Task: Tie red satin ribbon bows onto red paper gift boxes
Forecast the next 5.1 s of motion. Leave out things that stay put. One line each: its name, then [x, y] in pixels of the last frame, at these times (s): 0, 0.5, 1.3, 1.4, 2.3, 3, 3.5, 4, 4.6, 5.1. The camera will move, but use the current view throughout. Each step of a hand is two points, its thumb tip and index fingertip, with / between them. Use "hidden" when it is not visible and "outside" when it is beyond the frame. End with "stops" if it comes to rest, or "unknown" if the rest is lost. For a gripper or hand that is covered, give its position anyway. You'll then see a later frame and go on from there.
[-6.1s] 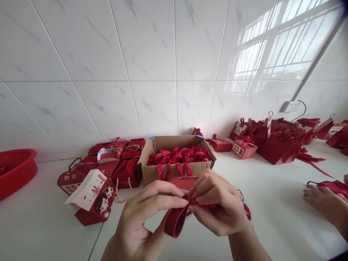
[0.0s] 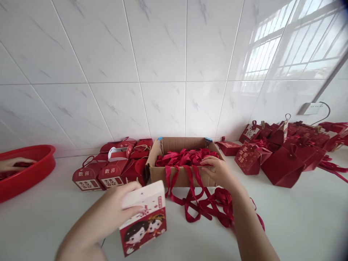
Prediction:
gift box with cartoon couple and white flap: [143, 217] [184, 213] stops
red leather handle strap: hidden hidden hidden hidden hidden hidden hidden hidden [174, 168] [198, 152]
left hand: [149, 206]/[147, 200] [168, 172]/[170, 176] [169, 192]/[169, 194] [169, 192]/[169, 194] [169, 198]/[169, 199] [170, 192]/[169, 195] [168, 195]/[170, 191] [171, 189]/[171, 192] [170, 184]/[171, 189] [169, 168]/[171, 164]
right hand: [203, 166]/[199, 166] [201, 179]/[195, 182] [212, 158]/[204, 153] [217, 156]/[211, 151] [191, 164]/[186, 164] [179, 170]/[183, 171] [183, 171]/[184, 167] [180, 180]/[179, 180] [181, 162]/[177, 163] [209, 155]/[207, 151]

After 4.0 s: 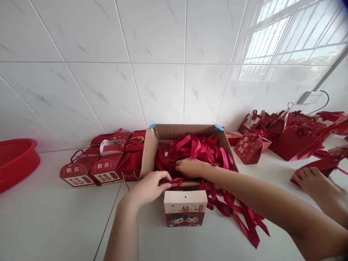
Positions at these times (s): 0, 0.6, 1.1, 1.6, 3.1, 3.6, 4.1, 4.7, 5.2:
gift box with cartoon couple and white flap: [185, 208] [185, 208] [185, 208] [185, 208] [185, 208] [185, 208] [185, 208] [187, 203] [196, 185]
open cardboard box of ribbons: [188, 158] [186, 157] [186, 150] stops
red leather handle strap: hidden [173, 161] [202, 143] [179, 156] [202, 165] [218, 165] [200, 181] [257, 218] [243, 208]
left hand: [172, 183]/[172, 186] [170, 178]/[171, 183] [168, 161]/[170, 156] [206, 209]/[214, 201] unknown
right hand: [180, 172]/[178, 172] [181, 154]/[177, 155] [215, 145]/[212, 141] [216, 165]/[216, 159] [217, 221]/[212, 197] [244, 219]/[216, 187] [212, 197]/[207, 191] [225, 185]/[228, 190] [212, 169]/[215, 172]

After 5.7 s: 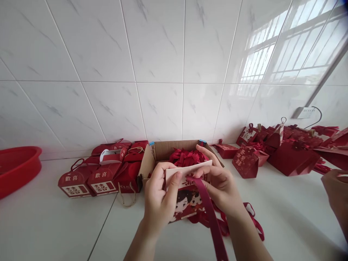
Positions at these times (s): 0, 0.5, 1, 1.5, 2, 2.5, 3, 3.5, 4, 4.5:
gift box with cartoon couple and white flap: [188, 191] [189, 192] [191, 195] [191, 205] [193, 196] [195, 194] [201, 196] [211, 193] [205, 188] [203, 195]
red leather handle strap: [211, 215] [214, 208] [176, 198] [176, 186] [176, 194] [177, 195] [181, 198] [184, 202] [188, 211] [197, 218]
left hand: [180, 174]/[177, 173] [182, 179]/[184, 177] [178, 184]/[174, 169] [168, 180]/[173, 166] [176, 186]/[185, 186] [178, 190]/[187, 188] [182, 191]/[182, 177] unknown
right hand: [196, 179]/[195, 180] [198, 177]/[202, 170] [186, 182]/[195, 182] [186, 197]/[193, 196] [189, 200]/[194, 200] [192, 201]/[195, 200] [193, 205]/[199, 202] [200, 203]/[207, 200] [205, 201]/[213, 203] [205, 208]/[214, 213]

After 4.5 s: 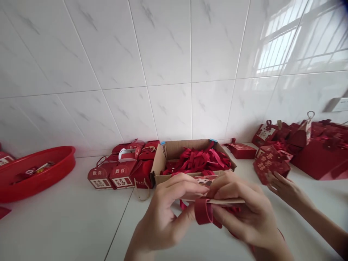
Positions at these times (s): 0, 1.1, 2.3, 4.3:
gift box with cartoon couple and white flap: [209, 191] [210, 188] [268, 162] [280, 168]
red leather handle strap: [203, 212] [203, 197] [277, 144] hidden
red gift box with gold rope handle: [142, 175] [142, 175] [142, 175] [136, 209]
left hand: [201, 207]/[212, 195] [198, 191]/[203, 192] [197, 195]/[196, 178] [136, 193]/[133, 195]
right hand: [212, 204]/[220, 208] [209, 196]/[218, 201] [284, 151]/[285, 148] outside

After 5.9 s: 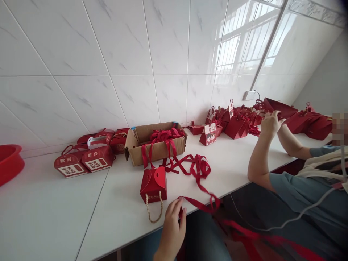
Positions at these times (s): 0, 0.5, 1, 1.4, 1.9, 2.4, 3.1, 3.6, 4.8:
red gift box with gold rope handle: [154, 185] [154, 185] [154, 185] [154, 185] [156, 183] [163, 200] [161, 202] [155, 204] [156, 211]
long red satin ribbon: [215, 210] [178, 122] [223, 209] [191, 222] [186, 193] [176, 189] [170, 191] [171, 193] [165, 202]
left hand: [184, 209]/[184, 198] [183, 128]/[171, 113] [207, 209]/[207, 203] [176, 207]/[175, 216] [155, 179]/[154, 168] [157, 196]/[165, 187] [159, 194]/[164, 196] [152, 188]/[155, 183] [144, 197]/[145, 192]

